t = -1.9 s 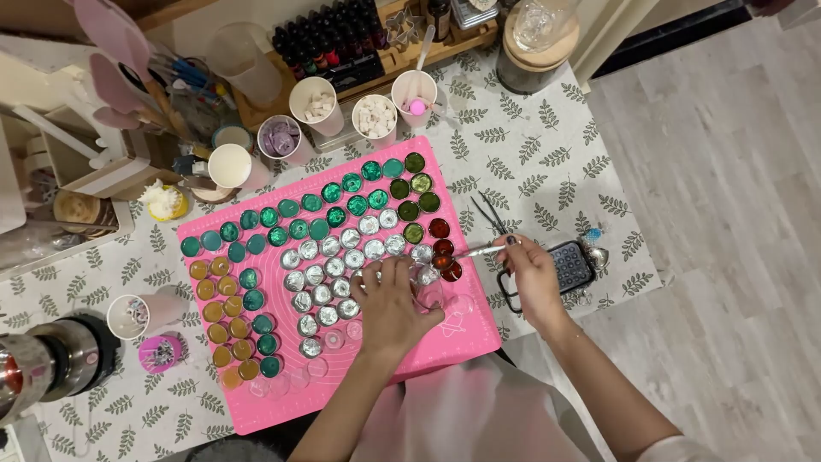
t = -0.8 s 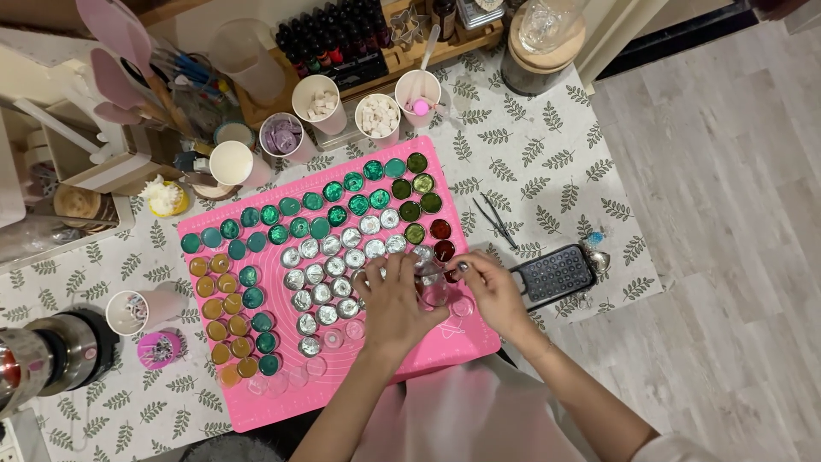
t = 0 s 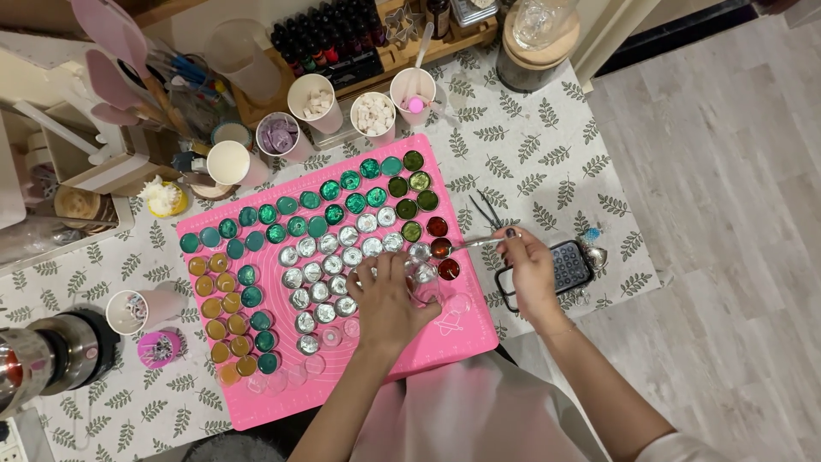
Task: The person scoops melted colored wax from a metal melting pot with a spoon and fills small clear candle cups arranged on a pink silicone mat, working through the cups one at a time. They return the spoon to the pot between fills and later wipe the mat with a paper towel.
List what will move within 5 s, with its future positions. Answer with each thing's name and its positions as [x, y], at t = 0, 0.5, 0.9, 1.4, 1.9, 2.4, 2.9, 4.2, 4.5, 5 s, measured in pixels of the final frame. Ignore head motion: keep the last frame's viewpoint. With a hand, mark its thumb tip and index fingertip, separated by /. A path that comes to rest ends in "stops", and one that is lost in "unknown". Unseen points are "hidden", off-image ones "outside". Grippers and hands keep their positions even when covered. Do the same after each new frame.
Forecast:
small metal spoon: [472, 243] [475, 242] [449, 270] [451, 279] [483, 262] [475, 278] [431, 278] [473, 270] [463, 268] [431, 286]
right hand: [509, 237]/[496, 237] [507, 241]/[493, 238] [475, 260]/[461, 264] [476, 266]/[463, 273] [518, 261]/[504, 259] [492, 293]/[479, 283] [448, 273]/[438, 275] [494, 277]/[483, 273] [504, 262]/[488, 263] [445, 278]/[434, 282]

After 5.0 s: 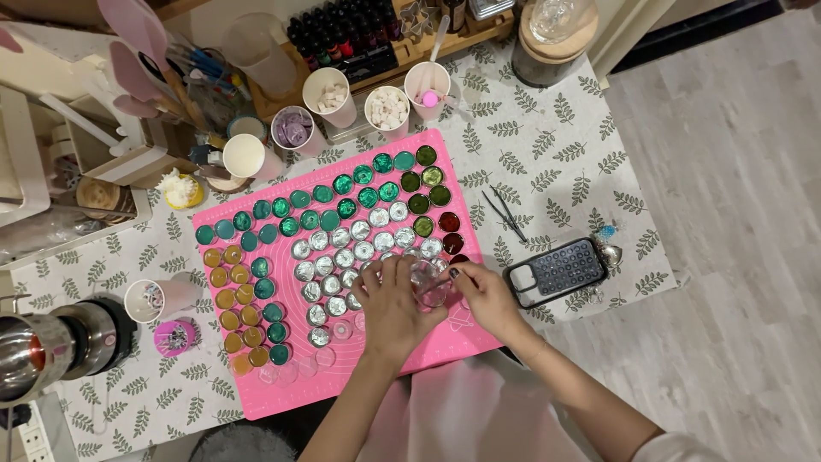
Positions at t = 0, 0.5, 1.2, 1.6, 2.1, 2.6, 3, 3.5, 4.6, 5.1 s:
small metal spoon: [441, 282] [453, 256] [461, 249] [432, 260] [455, 253] [464, 245] [435, 257] [444, 254] [433, 261] [447, 256]
clear plastic cup of red wax: [427, 285] [409, 264] [407, 265] [418, 267] [412, 265] [410, 264] [421, 263] [411, 261] [421, 265] [411, 264]
left hand: [444, 310]/[411, 262] [429, 290]/[393, 243] [429, 289]/[392, 244] [432, 296]/[399, 244] [429, 295]/[399, 244] [429, 293]/[398, 240] [435, 295]/[404, 239] [427, 291]/[399, 242] stops
right hand: [455, 274]/[444, 278] [482, 249]/[469, 249] [488, 251]/[475, 248] [447, 255]/[437, 254] [484, 245]/[468, 246] [488, 249]/[477, 245] [450, 252]/[439, 249] [473, 244]/[457, 246] [447, 259]/[434, 258] [475, 248]/[460, 250]

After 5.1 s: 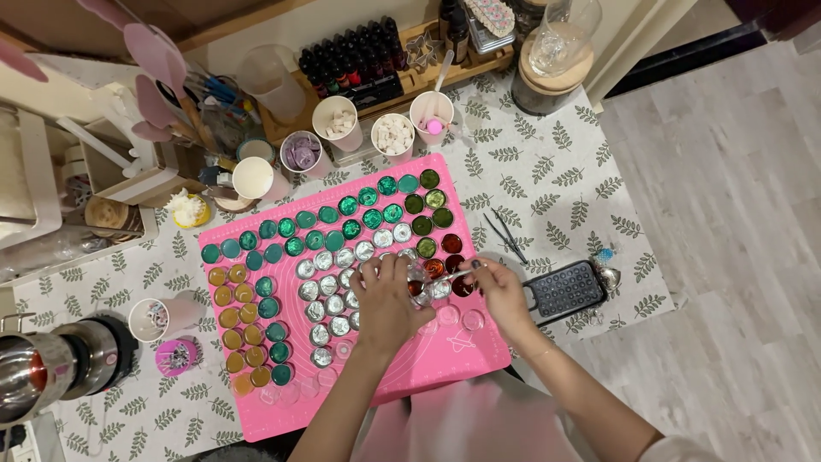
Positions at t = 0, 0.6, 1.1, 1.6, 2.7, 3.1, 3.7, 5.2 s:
small metal spoon: [449, 276] [463, 265] [436, 273] [454, 271] [433, 276] [450, 274] [464, 269] [468, 266]
right hand: [477, 268]/[462, 270] [484, 273]/[472, 267] [449, 269]/[437, 268] [481, 260]/[466, 264] [443, 273]/[433, 277] [477, 265]/[462, 266] [481, 275]/[469, 270] [488, 269]/[476, 266]

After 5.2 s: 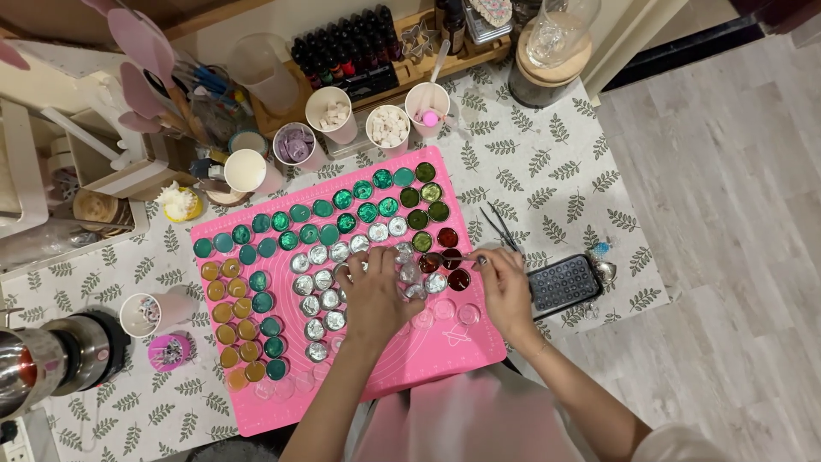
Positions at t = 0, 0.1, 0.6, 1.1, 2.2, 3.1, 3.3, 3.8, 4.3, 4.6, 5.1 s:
small metal spoon: [463, 258] [461, 261] [425, 272] [437, 270] [428, 290] [466, 272] [467, 276] [433, 292] [436, 289] [461, 277] [462, 280]
clear plastic cup of red wax: [404, 276] [404, 276] [413, 275] [405, 281] [416, 300] [408, 302] [410, 304] [417, 300] [414, 297] stops
left hand: [419, 306]/[391, 254] [419, 304]/[390, 253] [426, 307]/[398, 251] [418, 310]/[394, 257] [425, 331]/[401, 282] [422, 329]/[396, 285] [422, 329]/[400, 286] [427, 329]/[403, 282] stops
right hand: [483, 261]/[472, 258] [479, 267]/[468, 263] [438, 267]/[426, 265] [463, 257]/[448, 261] [447, 288]/[433, 284] [500, 268]/[485, 267] [488, 277]/[474, 273] [449, 288]/[436, 285] [458, 279]/[444, 282] [489, 267]/[472, 272] [480, 282]/[469, 280]

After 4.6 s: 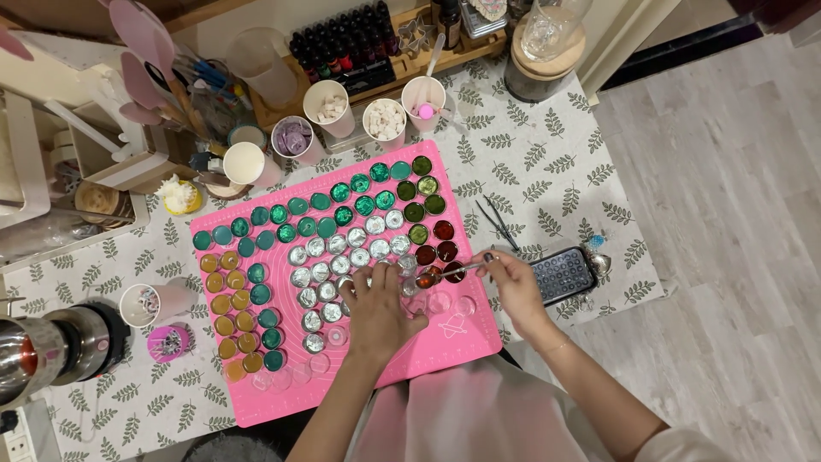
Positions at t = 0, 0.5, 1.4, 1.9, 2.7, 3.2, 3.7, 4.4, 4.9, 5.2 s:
small metal spoon: [459, 269] [460, 271] [444, 281] [464, 275] [432, 283] [463, 273] [466, 276] [432, 288] [468, 269] [463, 277]
clear plastic cup of red wax: [405, 291] [408, 289] [406, 289] [406, 290] [424, 288] [406, 291] [409, 290] [419, 288] [406, 293] [405, 293]
left hand: [422, 320]/[391, 269] [423, 317]/[397, 270] [421, 314]/[396, 269] [422, 316]/[392, 267] [434, 315]/[411, 263] [420, 316]/[396, 270] [422, 315]/[397, 268] [430, 316]/[410, 266] [420, 319]/[394, 270] [420, 317]/[393, 270]
right hand: [487, 259]/[471, 264] [479, 272]/[467, 271] [468, 271]/[454, 274] [484, 273]/[474, 271] [450, 276]/[437, 271] [495, 264]/[480, 267] [483, 279]/[471, 272] [449, 278]/[435, 281] [497, 261]/[482, 262] [479, 278]/[467, 273]

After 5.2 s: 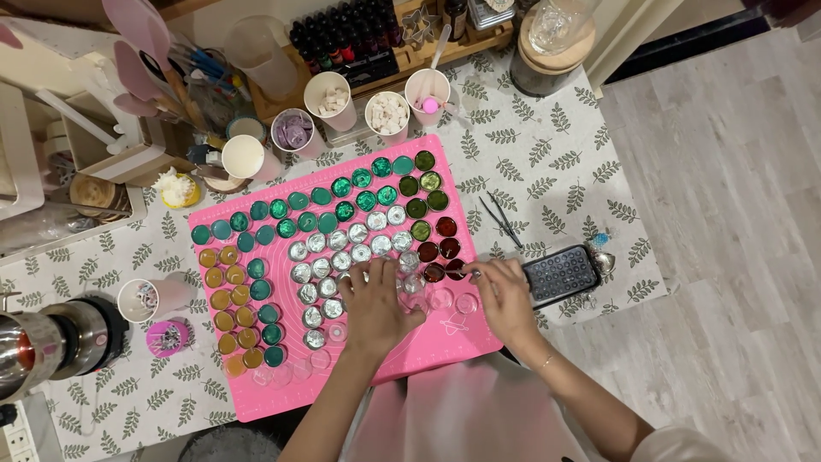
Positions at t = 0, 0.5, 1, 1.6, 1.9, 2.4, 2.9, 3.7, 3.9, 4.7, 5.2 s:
small metal spoon: [463, 273] [481, 255] [471, 270] [455, 273] [404, 280] [395, 283] [456, 267] [429, 268] [409, 281] [457, 253] [454, 249]
clear plastic cup of red wax: [404, 289] [384, 286] [353, 286] [345, 289] [365, 294] [378, 294] [364, 292] [385, 286] [401, 287] [383, 279] [380, 284]
left hand: [418, 313]/[392, 265] [412, 310]/[372, 263] [375, 311]/[340, 263] [362, 317]/[335, 267] [372, 323]/[357, 267] [387, 322]/[368, 264] [379, 319]/[356, 265] [396, 314]/[376, 259] [407, 315]/[394, 256] [396, 308]/[374, 255] [396, 314]/[371, 257]
right hand: [479, 274]/[467, 269] [515, 257]/[500, 251] [505, 277]/[492, 272] [473, 286]/[467, 279] [437, 286]/[425, 276] [416, 276]/[404, 277] [493, 265]/[476, 261] [459, 268]/[448, 258] [429, 280]/[417, 272] [490, 250]/[475, 248] [469, 260]/[460, 251]

